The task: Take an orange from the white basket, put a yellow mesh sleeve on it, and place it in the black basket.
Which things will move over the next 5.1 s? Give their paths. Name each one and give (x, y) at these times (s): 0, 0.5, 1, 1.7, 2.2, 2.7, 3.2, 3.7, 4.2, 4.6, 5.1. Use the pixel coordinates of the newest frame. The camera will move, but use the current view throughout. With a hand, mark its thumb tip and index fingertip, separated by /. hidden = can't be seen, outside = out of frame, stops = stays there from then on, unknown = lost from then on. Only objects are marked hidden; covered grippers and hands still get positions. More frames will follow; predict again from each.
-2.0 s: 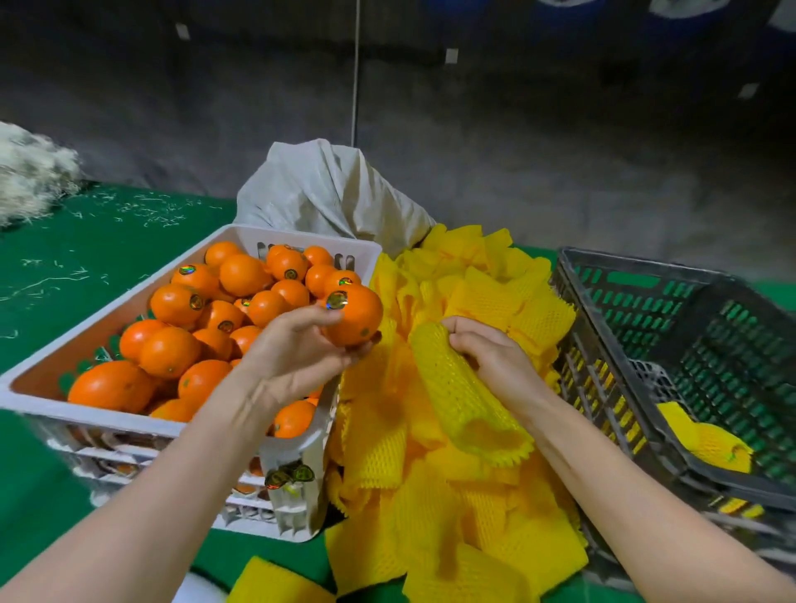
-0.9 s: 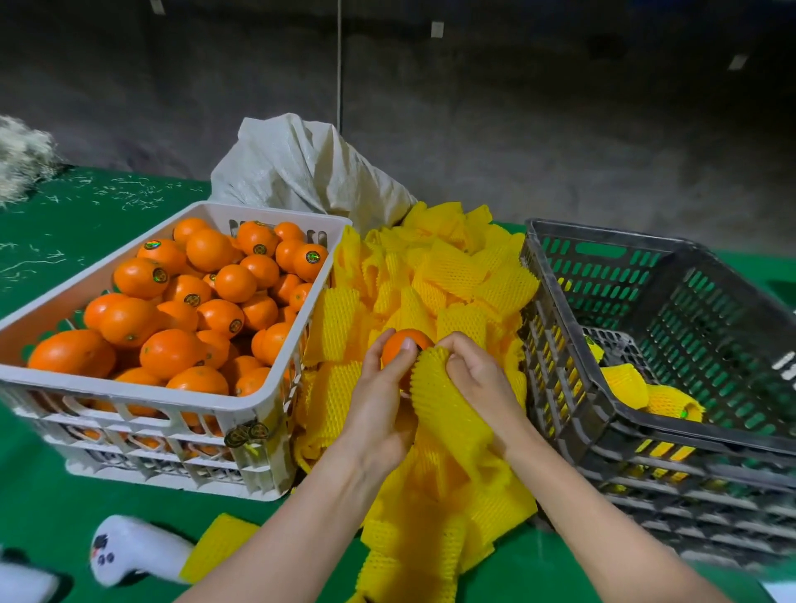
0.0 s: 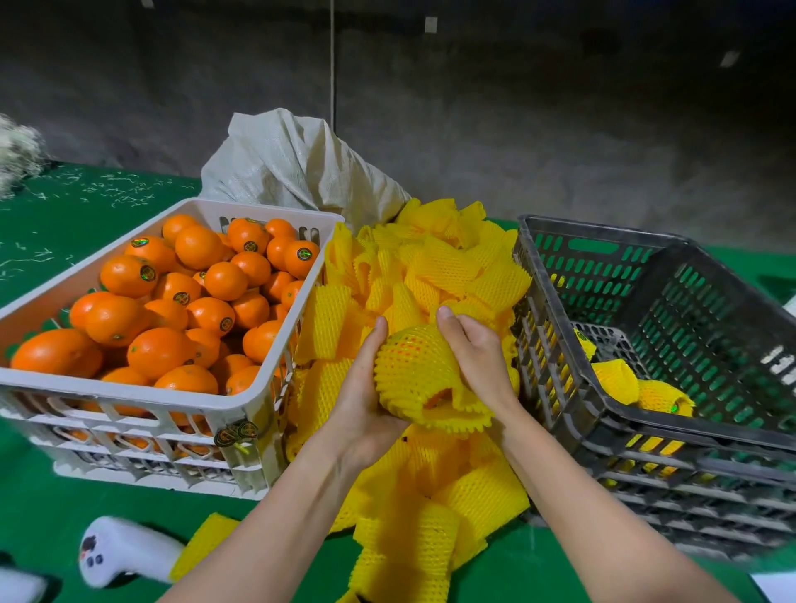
orange: (413, 373) (417, 370) (424, 371) (421, 376) (415, 370) (449, 332) (667, 324) (665, 406) hidden hidden hidden
yellow mesh sleeve: (425, 378) (421, 370) (425, 369) (421, 376) (415, 366) (448, 335) (665, 324) (662, 405) hidden hidden hidden
yellow mesh sleeve: hidden hidden hidden hidden hidden hidden (461, 334) (461, 334) (461, 334) (449, 338) (341, 359)
left hand: (390, 322)/(440, 339) (374, 312)/(392, 343) (388, 312)/(393, 342) (424, 323)/(449, 342) (424, 324)/(434, 325) (399, 281)/(445, 292) (627, 317)/(634, 313) (615, 334)/(624, 327) (419, 283)/(429, 277) (353, 334)/(361, 329) (340, 338)/(312, 353)
right hand: (440, 309)/(462, 344) (441, 314)/(396, 350) (438, 327)/(410, 342) (443, 316)/(456, 352) (437, 332)/(438, 300) (428, 343)/(446, 298) (635, 328)/(641, 291) (638, 407)/(617, 364) (520, 296)/(516, 289) (450, 351)/(477, 298) (350, 360)/(353, 283)

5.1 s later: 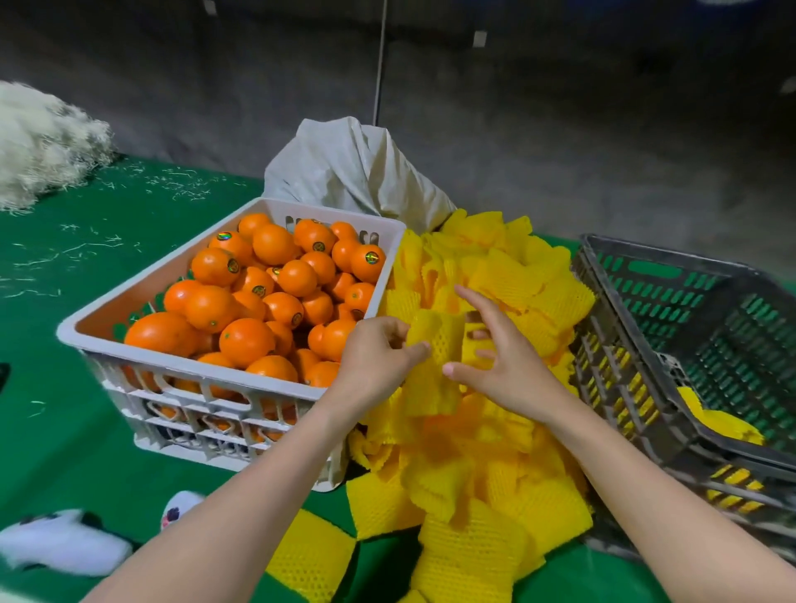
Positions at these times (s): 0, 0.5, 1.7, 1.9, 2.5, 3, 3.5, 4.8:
orange: (246, 341) (261, 342) (445, 328) (472, 344) (490, 360) (492, 374) (495, 375) (511, 375)
yellow mesh sleeve: (433, 362) (358, 358) (468, 414) (509, 398) (493, 382) (505, 384) (500, 381) (512, 375)
left hand: (429, 342)/(406, 353) (261, 325)/(290, 309) (456, 319)/(458, 294) (486, 336)/(488, 314) (465, 320)/(518, 341) (492, 329)/(518, 352) (479, 311)/(462, 371) (503, 313)/(537, 339)
right hand: (439, 364)/(447, 290) (361, 313)/(357, 309) (463, 355)/(463, 350) (503, 342)/(505, 344) (530, 329)/(529, 350) (503, 337)/(506, 355) (523, 343)/(472, 359) (547, 314)/(527, 350)

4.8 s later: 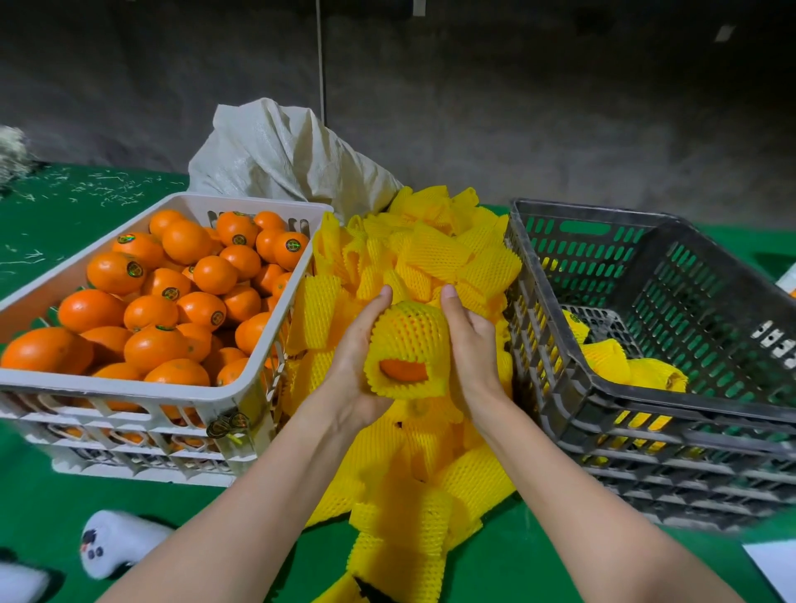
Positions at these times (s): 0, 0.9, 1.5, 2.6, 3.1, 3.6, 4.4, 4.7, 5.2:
orange: (408, 349) (413, 358) (617, 259) hidden hidden hidden hidden hidden hidden
yellow mesh sleeve: (408, 349) (413, 353) (618, 249) hidden hidden hidden hidden hidden hidden
orange: (155, 349) (155, 349) (155, 349) (155, 349) (155, 349) (155, 349) (167, 347) (178, 284) (336, 297)
yellow mesh sleeve: (308, 379) hidden hidden hidden (313, 394) (267, 357) (205, 336) (217, 331) (302, 392)
left hand: (393, 288)/(429, 310) (397, 284)/(397, 278) (541, 271)/(554, 273) (418, 276)/(429, 266) (205, 285)/(208, 272) (316, 339)/(303, 301) (178, 346)/(179, 310) (149, 258)/(186, 243) (318, 280)/(338, 263)
right hand: (440, 283)/(427, 322) (407, 326)/(399, 300) (603, 223)/(632, 197) (494, 264)/(490, 255) (319, 379)/(340, 333) (317, 342)/(330, 324) (270, 292)/(251, 285) (292, 282)/(267, 270) (334, 331)/(313, 322)

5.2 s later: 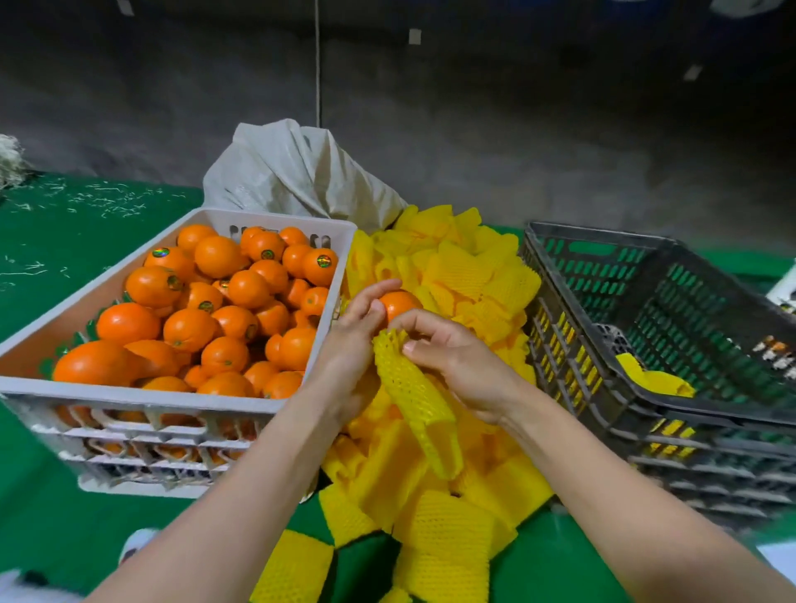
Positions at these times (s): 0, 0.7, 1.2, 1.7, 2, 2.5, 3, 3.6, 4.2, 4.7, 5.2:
orange: (397, 312) (453, 345) (464, 355) (459, 370) (463, 384) (467, 367) (468, 362) (513, 299) (679, 324) (668, 398) hidden
yellow mesh sleeve: (418, 400) (485, 380) (481, 360) (465, 372) (469, 388) (470, 363) (471, 354) (516, 295) (677, 322) (665, 396) hidden
left hand: (381, 296)/(403, 280) (468, 339)/(457, 321) (450, 307)/(486, 321) (442, 318)/(468, 346) (442, 312)/(429, 367) (445, 318)/(459, 347) (490, 339)/(494, 341) (481, 262)/(507, 277) (646, 345)/(643, 336) (649, 363)/(637, 343) (626, 332)/(625, 323)
right hand: (400, 345)/(388, 336) (501, 333)/(496, 336) (501, 295)/(508, 322) (484, 339)/(462, 342) (484, 341)/(455, 342) (489, 330)/(466, 337) (495, 326)/(496, 301) (496, 311)/(530, 252) (660, 330)/(666, 296) (666, 417)/(636, 374) (642, 292)/(636, 285)

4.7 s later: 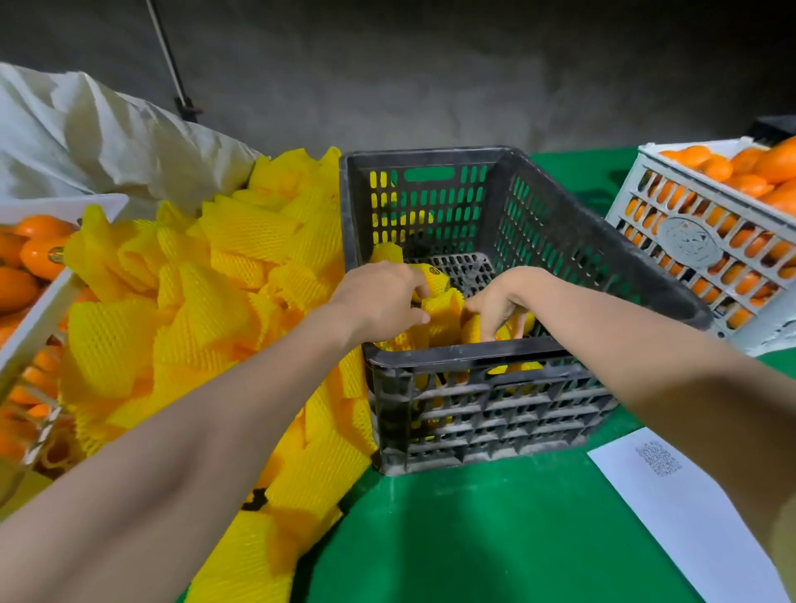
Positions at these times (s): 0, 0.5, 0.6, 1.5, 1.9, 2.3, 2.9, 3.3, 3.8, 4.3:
orange: hidden hidden hidden hidden hidden hidden outside (96, 334) (183, 394) (186, 383)
yellow mesh sleeve: hidden hidden hidden (74, 397) outside outside (26, 386) (90, 471) (251, 390) (175, 408)
left hand: (434, 305)/(429, 283) (386, 278)/(391, 267) (322, 283)/(329, 267) (71, 378)/(68, 380) outside outside outside (94, 319)/(115, 316) (199, 346)/(221, 347) (166, 340)/(218, 346)
right hand: (479, 354)/(464, 310) (412, 224)/(410, 216) (356, 206)/(350, 197) (61, 359)/(42, 335) outside outside (4, 320)/outside (96, 386)/(41, 394) (256, 323)/(229, 331) (191, 340)/(207, 357)

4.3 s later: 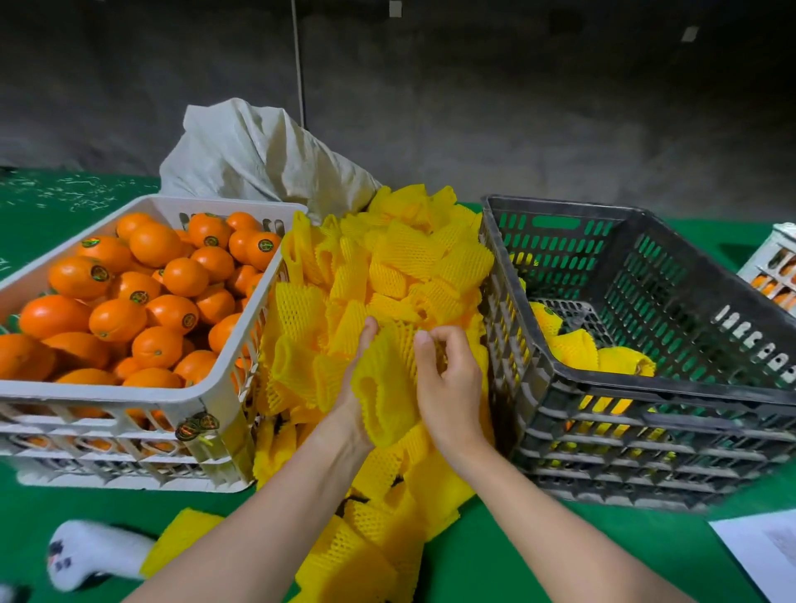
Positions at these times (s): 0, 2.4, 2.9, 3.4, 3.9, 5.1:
orange: (398, 361) (413, 377) (392, 342) (559, 256) (648, 369) hidden
yellow mesh sleeve: (388, 379) (413, 376) (392, 338) (556, 253) (633, 368) hidden
left hand: (378, 324)/(423, 337) (426, 336)/(439, 352) (382, 295)/(397, 310) (532, 230)/(516, 218) (581, 345)/(576, 328) (268, 299)/(273, 282)

